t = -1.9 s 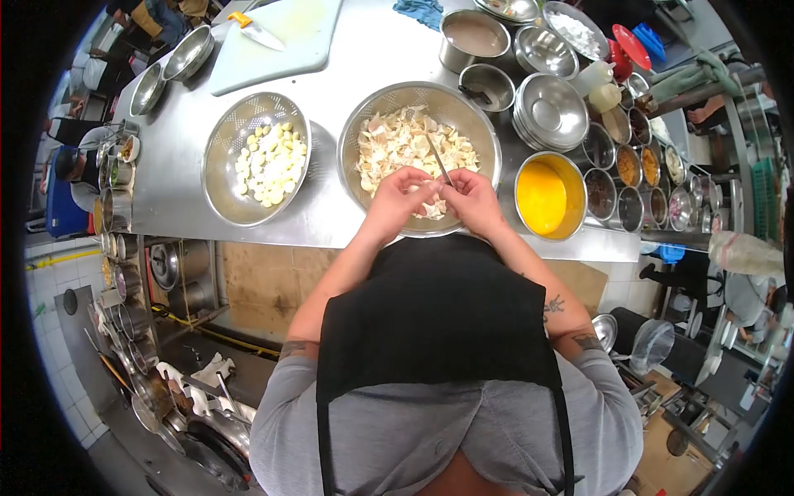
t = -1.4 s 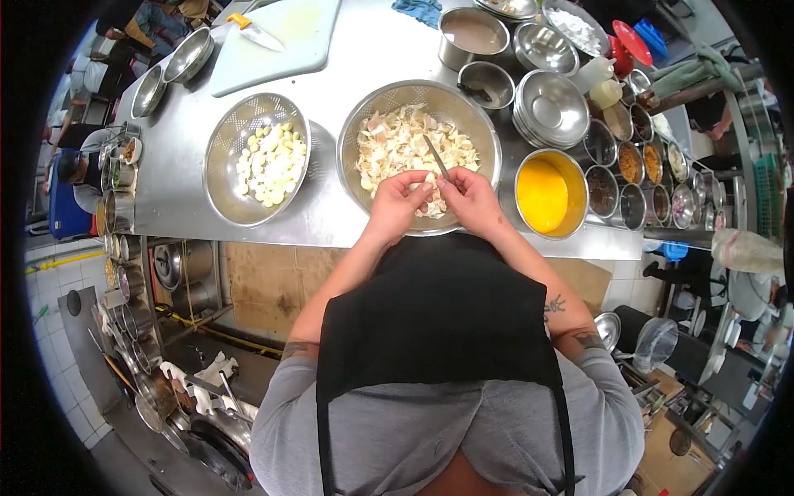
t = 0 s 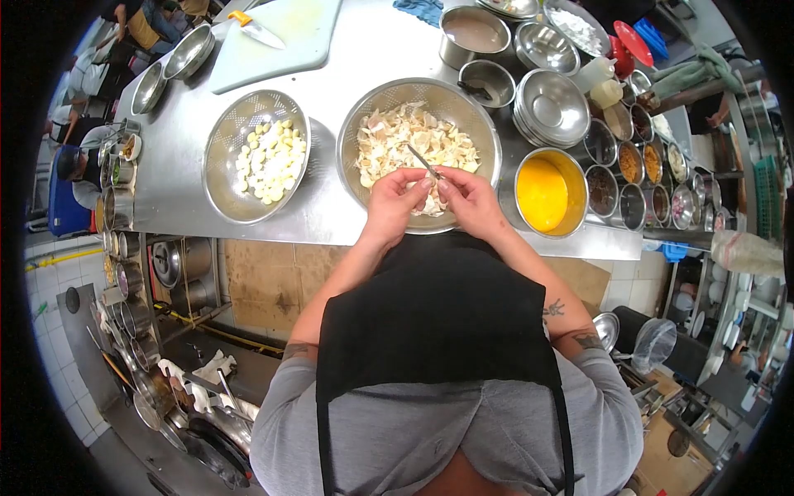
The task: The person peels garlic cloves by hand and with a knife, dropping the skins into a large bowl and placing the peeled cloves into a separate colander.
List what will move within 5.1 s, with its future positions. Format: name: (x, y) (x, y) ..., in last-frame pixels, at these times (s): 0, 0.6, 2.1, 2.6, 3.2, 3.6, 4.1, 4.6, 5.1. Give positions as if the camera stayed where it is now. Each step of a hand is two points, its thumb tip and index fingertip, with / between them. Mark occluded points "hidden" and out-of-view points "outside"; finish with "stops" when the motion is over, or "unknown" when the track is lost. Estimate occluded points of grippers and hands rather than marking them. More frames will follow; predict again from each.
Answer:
paring knife with yellow handle: (438, 176) (440, 174) (460, 192) (443, 178) (439, 181) (440, 182) (441, 180) (439, 178) (434, 181)
right hand: (439, 185)/(432, 168) (445, 180)/(431, 169) (458, 169)/(447, 162) (444, 186)/(438, 172) (440, 192)/(435, 174) (440, 192)/(435, 180) (448, 185)/(440, 185) (445, 183)/(435, 183) (440, 188)/(429, 181)

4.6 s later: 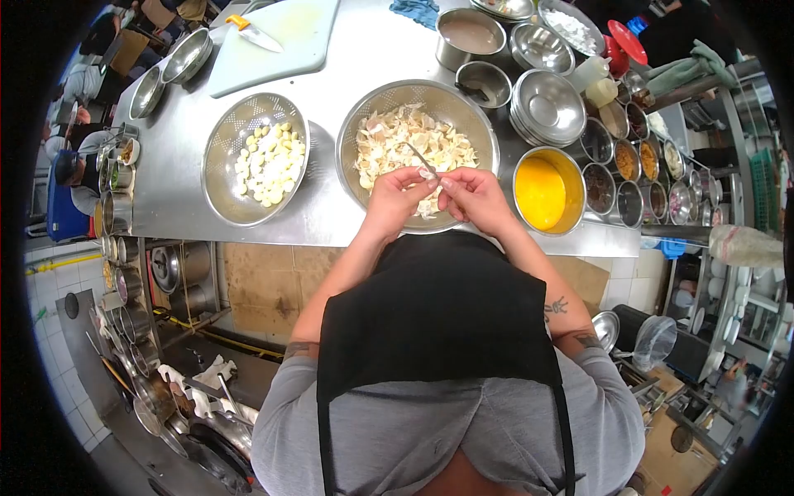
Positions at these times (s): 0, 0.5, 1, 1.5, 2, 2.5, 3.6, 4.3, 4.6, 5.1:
paring knife with yellow handle: (438, 177) (434, 181) (455, 182) (437, 201) (435, 200) (453, 185) (440, 179) (439, 182) (438, 180) (445, 178)
left hand: (435, 183)/(434, 177) (428, 186)/(434, 176) (423, 192)/(425, 174) (423, 203)/(421, 188) (420, 209)/(421, 191) (413, 180)/(425, 165) (431, 185)/(436, 170) (428, 181)/(435, 184) (429, 185)/(431, 174) (419, 177)/(418, 170)
right hand: (445, 183)/(435, 183) (439, 187)/(428, 181) (452, 183)/(446, 157) (441, 210)/(423, 187) (440, 208)/(425, 192) (455, 180)/(444, 168) (446, 192)/(434, 169) (444, 194)/(435, 170) (446, 190)/(434, 174) (447, 186)/(440, 164)

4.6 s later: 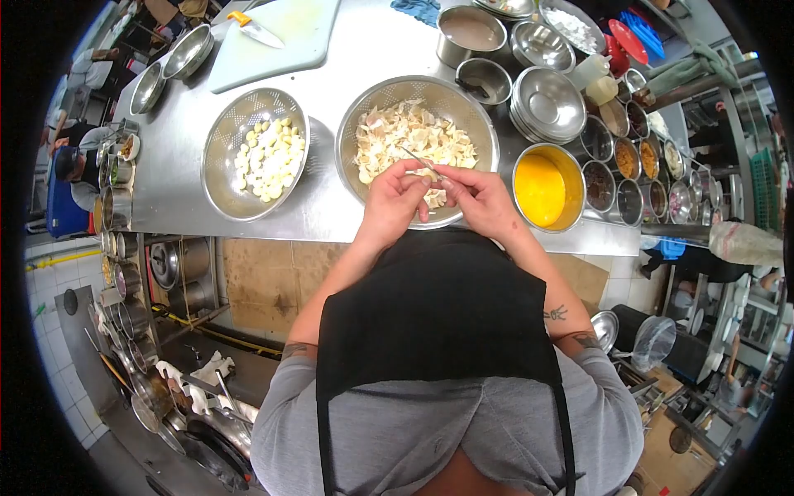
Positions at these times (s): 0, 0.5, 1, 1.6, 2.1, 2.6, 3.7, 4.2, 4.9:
paring knife with yellow handle: (438, 174) (444, 172) (444, 178) (439, 168) (455, 164) (458, 161) (438, 179) (435, 180) (431, 182)
left hand: (429, 179)/(430, 168) (419, 171)/(417, 164) (427, 177)/(423, 170) (425, 173)/(422, 164) (333, 147)/(328, 141) (346, 161)/(346, 145) (429, 182)/(433, 172) (436, 190)/(433, 184) (433, 192)/(437, 176)
right hand: (446, 185)/(434, 168) (447, 180)/(440, 158) (445, 188)/(437, 162) (447, 181)/(439, 158) (459, 170)/(446, 172) (458, 168)/(455, 153) (445, 187)/(439, 166) (444, 191)/(440, 178) (442, 188)/(439, 195)

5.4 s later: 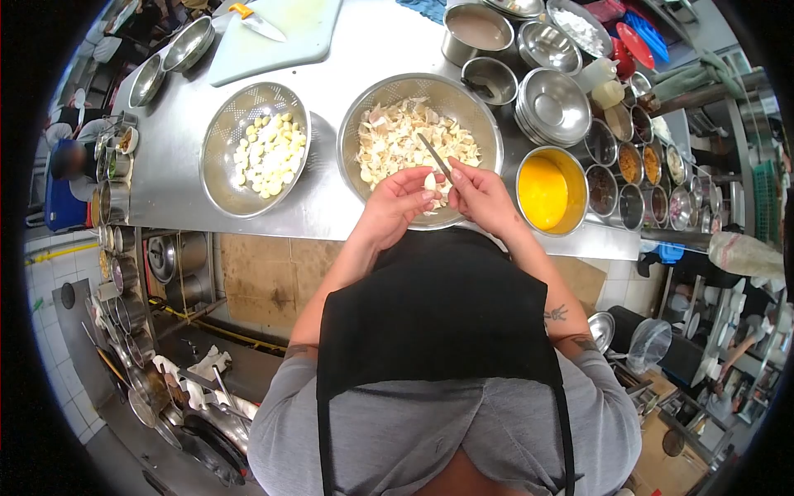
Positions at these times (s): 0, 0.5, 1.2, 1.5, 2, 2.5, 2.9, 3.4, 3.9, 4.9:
paring knife with yellow handle: (448, 174) (435, 182) (435, 175) (437, 170) (447, 165) (435, 187) (436, 189) (435, 187) (459, 169) (439, 175)
right hand: (453, 175)/(444, 165) (442, 195)/(434, 172) (446, 188)/(435, 173) (447, 183)/(439, 169) (456, 176)/(449, 161) (441, 197)/(434, 161) (446, 201)/(434, 171) (445, 198)/(434, 172) (461, 169)/(451, 154) (444, 189)/(435, 168)

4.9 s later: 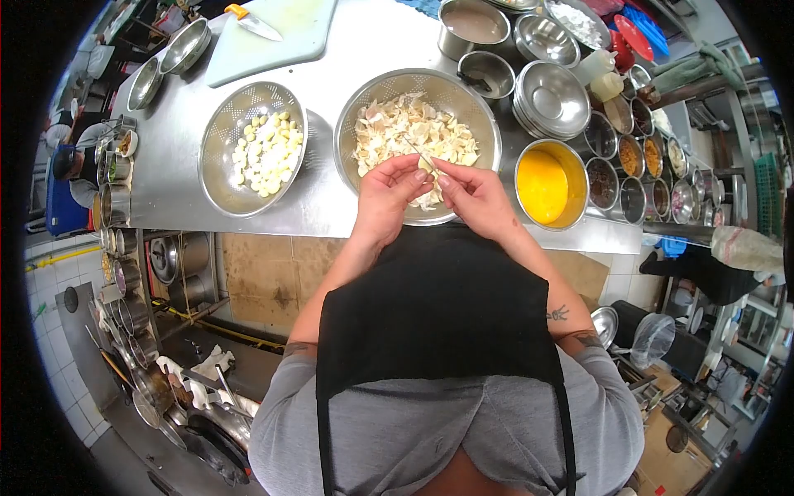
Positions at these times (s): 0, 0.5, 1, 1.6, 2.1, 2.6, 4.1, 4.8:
paring knife with yellow handle: (435, 170) (441, 170) (451, 162) (447, 173) (436, 173) (474, 169) (439, 183) (440, 177)
right hand: (441, 184)/(431, 163) (448, 181)/(433, 168) (454, 169)/(441, 166) (446, 186)/(437, 160) (443, 186)/(432, 165) (463, 170)/(467, 138) (448, 195)/(434, 165) (450, 187)/(434, 172)

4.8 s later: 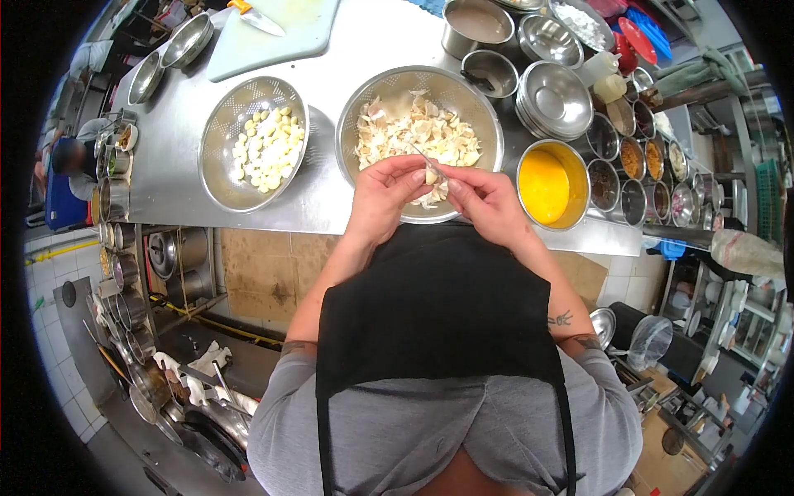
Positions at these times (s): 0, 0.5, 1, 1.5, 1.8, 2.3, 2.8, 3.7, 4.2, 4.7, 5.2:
paring knife with yellow handle: (443, 175) (463, 162) (447, 169) (472, 171) (465, 168) (481, 171) (487, 165) (451, 165) (437, 173) (441, 175) (440, 182)
garlic clove: (429, 175) (410, 161) (427, 165) (278, 147) hidden hidden hidden hidden hidden hidden hidden
garlic clove: hidden hidden hidden hidden hidden hidden hidden (426, 164) (433, 179) (435, 180) (439, 181)
left hand: (421, 180)/(421, 158) (410, 176)/(408, 150) (429, 176)/(425, 155) (286, 142)/(272, 125) (394, 155)/(396, 146) (400, 172)/(407, 171) (457, 192)/(458, 188) (424, 164)/(433, 155) (430, 176)/(437, 175) stops
right hand: (453, 186)/(437, 170) (463, 169)/(454, 160) (451, 176)/(440, 156) (473, 159)/(471, 181) (467, 163)/(463, 175) (485, 151)/(473, 157) (486, 152)/(474, 158) (450, 172)/(445, 149) (443, 182)/(438, 170) (444, 185)/(438, 173) (448, 192)/(443, 182)

